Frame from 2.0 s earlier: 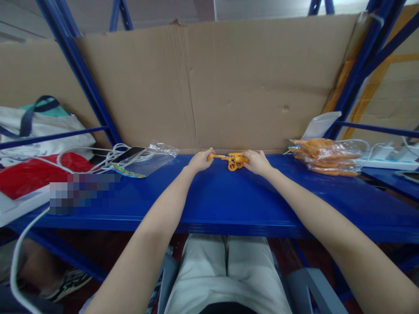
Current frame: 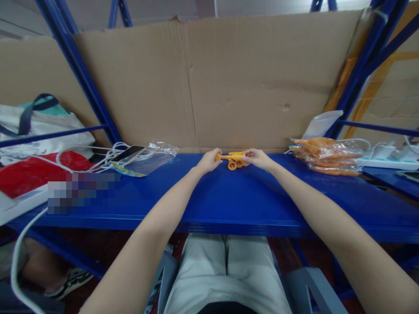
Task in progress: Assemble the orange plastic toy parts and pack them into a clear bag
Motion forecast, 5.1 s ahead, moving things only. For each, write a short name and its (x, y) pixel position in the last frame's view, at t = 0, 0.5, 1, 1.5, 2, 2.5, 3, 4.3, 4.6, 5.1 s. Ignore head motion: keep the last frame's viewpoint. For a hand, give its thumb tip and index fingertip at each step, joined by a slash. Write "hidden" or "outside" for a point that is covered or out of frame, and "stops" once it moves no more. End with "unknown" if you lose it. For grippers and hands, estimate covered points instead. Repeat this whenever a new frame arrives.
orange plastic toy part: (231, 158) (232, 157) (232, 158) (232, 157) (232, 157) (233, 157) (233, 157) (232, 156) (240, 146) (252, 154)
left hand: (220, 162)/(221, 155) (222, 162)/(223, 156) (223, 161)/(224, 156) (223, 161)/(223, 156) (224, 161)/(224, 156) (224, 162)/(224, 156) (224, 161)/(224, 156) (220, 161)/(223, 151) (222, 163)/(228, 152) (229, 165)/(234, 163)
right hand: (240, 158)/(241, 156) (240, 157)/(243, 154) (243, 147)/(246, 161) (242, 157)/(242, 155) (244, 147)/(243, 161) (242, 150)/(245, 160) (242, 150)/(244, 161) (237, 156)/(240, 154) (246, 150)/(248, 144) (257, 158)/(255, 153)

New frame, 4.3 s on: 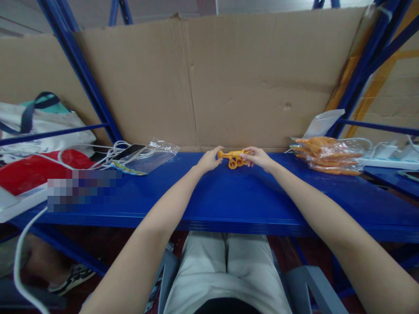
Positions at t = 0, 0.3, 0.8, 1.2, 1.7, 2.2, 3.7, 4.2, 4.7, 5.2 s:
orange plastic toy part: (232, 154) (241, 145) (252, 153) (254, 156) hidden hidden hidden hidden hidden hidden
clear plastic bag with printed header: (146, 158) (146, 158) (146, 158) (146, 158) (146, 158) (146, 158) (197, 159) (198, 160) stops
bunch of orange plastic toy parts: (244, 159) (244, 159) (244, 159) (244, 159) (249, 156) (250, 156) (250, 156) (250, 156) (258, 157) (265, 157)
left hand: (221, 160)/(223, 149) (222, 162)/(228, 151) (230, 164)/(234, 161) (233, 164)/(235, 160) (228, 158)/(231, 156) (181, 159)/(167, 156) (214, 163)/(216, 165) (220, 164)/(216, 163) (219, 164)/(215, 167) (213, 160)/(207, 160)
right hand: (238, 155)/(240, 152) (247, 149)/(249, 143) (257, 157)/(256, 152) (257, 162)/(257, 156) (234, 164)/(229, 156) (236, 165)/(231, 165) (237, 166)/(232, 165) (237, 166)/(233, 165) (242, 162)/(243, 162) (253, 161)/(255, 160)

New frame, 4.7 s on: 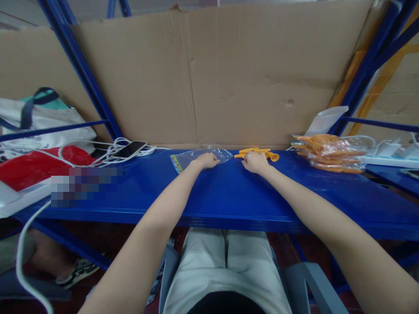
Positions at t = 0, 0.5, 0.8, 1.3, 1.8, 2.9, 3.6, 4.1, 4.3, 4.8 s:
orange plastic toy part: hidden hidden hidden (249, 161) (248, 161) (248, 162) (238, 149) (236, 158) (237, 158) (234, 161)
bunch of orange plastic toy parts: (259, 154) (265, 155) (269, 154) stops
left hand: (219, 161)/(216, 165) (214, 157)/(207, 157) (212, 160)/(204, 159) (211, 162)/(209, 159) (219, 158)/(215, 161) (223, 164)/(217, 169) (218, 162)/(218, 164) (223, 157)/(221, 162) (224, 158)/(224, 163) (225, 158)/(225, 161)
right hand: (243, 160)/(244, 160) (254, 159)/(256, 157) (253, 160)/(256, 158) (250, 162)/(250, 159) (249, 160)/(250, 160) (251, 167)/(259, 168) (244, 152)/(245, 148) (238, 159)/(242, 158) (236, 160)/(241, 158) (232, 162)/(239, 162)

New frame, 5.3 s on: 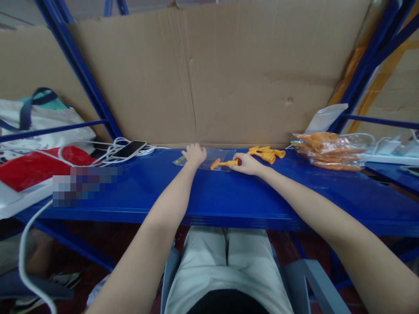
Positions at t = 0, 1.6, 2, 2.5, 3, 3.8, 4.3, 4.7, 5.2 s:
clear plastic bag with printed header: (208, 159) (219, 157) (221, 159) stops
orange plastic toy part: (225, 163) (230, 159) (226, 164) (222, 162) (218, 161) (214, 160) (211, 160) stops
left hand: (207, 148)/(204, 149) (204, 150)/(201, 145) (204, 151)/(204, 148) (198, 150)/(202, 150) stops
right hand: (230, 165)/(234, 163) (235, 163)/(232, 154) (230, 168)/(225, 160) (231, 168)/(225, 161) (226, 170)/(226, 165) (222, 166)/(219, 162) (217, 166)/(215, 161) (214, 167)/(213, 161) (214, 166)/(210, 162)

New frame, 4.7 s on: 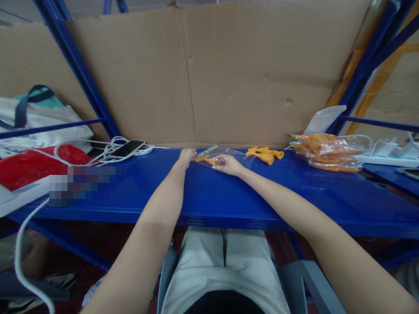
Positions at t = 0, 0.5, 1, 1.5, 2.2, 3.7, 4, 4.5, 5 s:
left hand: (194, 151)/(196, 151) (195, 151)/(197, 151) (196, 152)/(198, 151) (196, 151)/(198, 151) (200, 152)/(203, 153) (215, 160)/(214, 160) (216, 157)/(214, 158) (214, 158)/(214, 158) (212, 160)/(211, 159)
right hand: (212, 168)/(212, 162) (212, 167)/(209, 163) (214, 164)/(215, 163) (216, 164)/(213, 163) (214, 166)/(212, 163) (216, 166)/(213, 163) (219, 166)/(219, 162) (219, 168)/(216, 164) (239, 150)/(235, 150)

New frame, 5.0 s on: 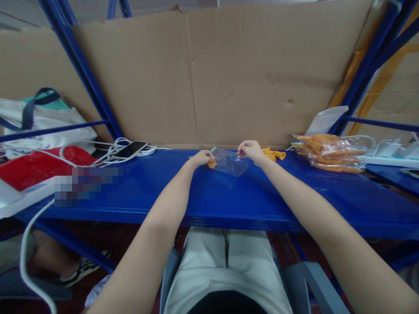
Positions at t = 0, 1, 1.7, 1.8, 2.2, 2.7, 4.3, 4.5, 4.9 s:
clear plastic bag with printed header: (226, 161) (216, 158) (216, 159) (216, 159) (216, 158) (221, 161) (227, 163) stops
orange plastic toy part: (211, 163) (205, 161) (205, 161) (205, 161) (206, 161) (212, 163) (217, 166) stops
orange plastic toy part: (269, 157) (249, 160) (242, 140) (239, 142) (238, 152) (229, 157) stops
left hand: (214, 160)/(213, 160) (204, 158)/(205, 158) (203, 160)/(205, 158) (203, 159)/(205, 158) (203, 159)/(206, 158) (213, 156)/(212, 157) (219, 156)/(218, 156) (214, 153)/(216, 151) (212, 160)/(217, 159)
right hand: (240, 150)/(237, 150) (253, 163)/(253, 160) (247, 145)/(249, 141) (244, 145)/(245, 143) (241, 149)/(243, 150) (231, 155)/(231, 151) (233, 163)/(229, 162) stops

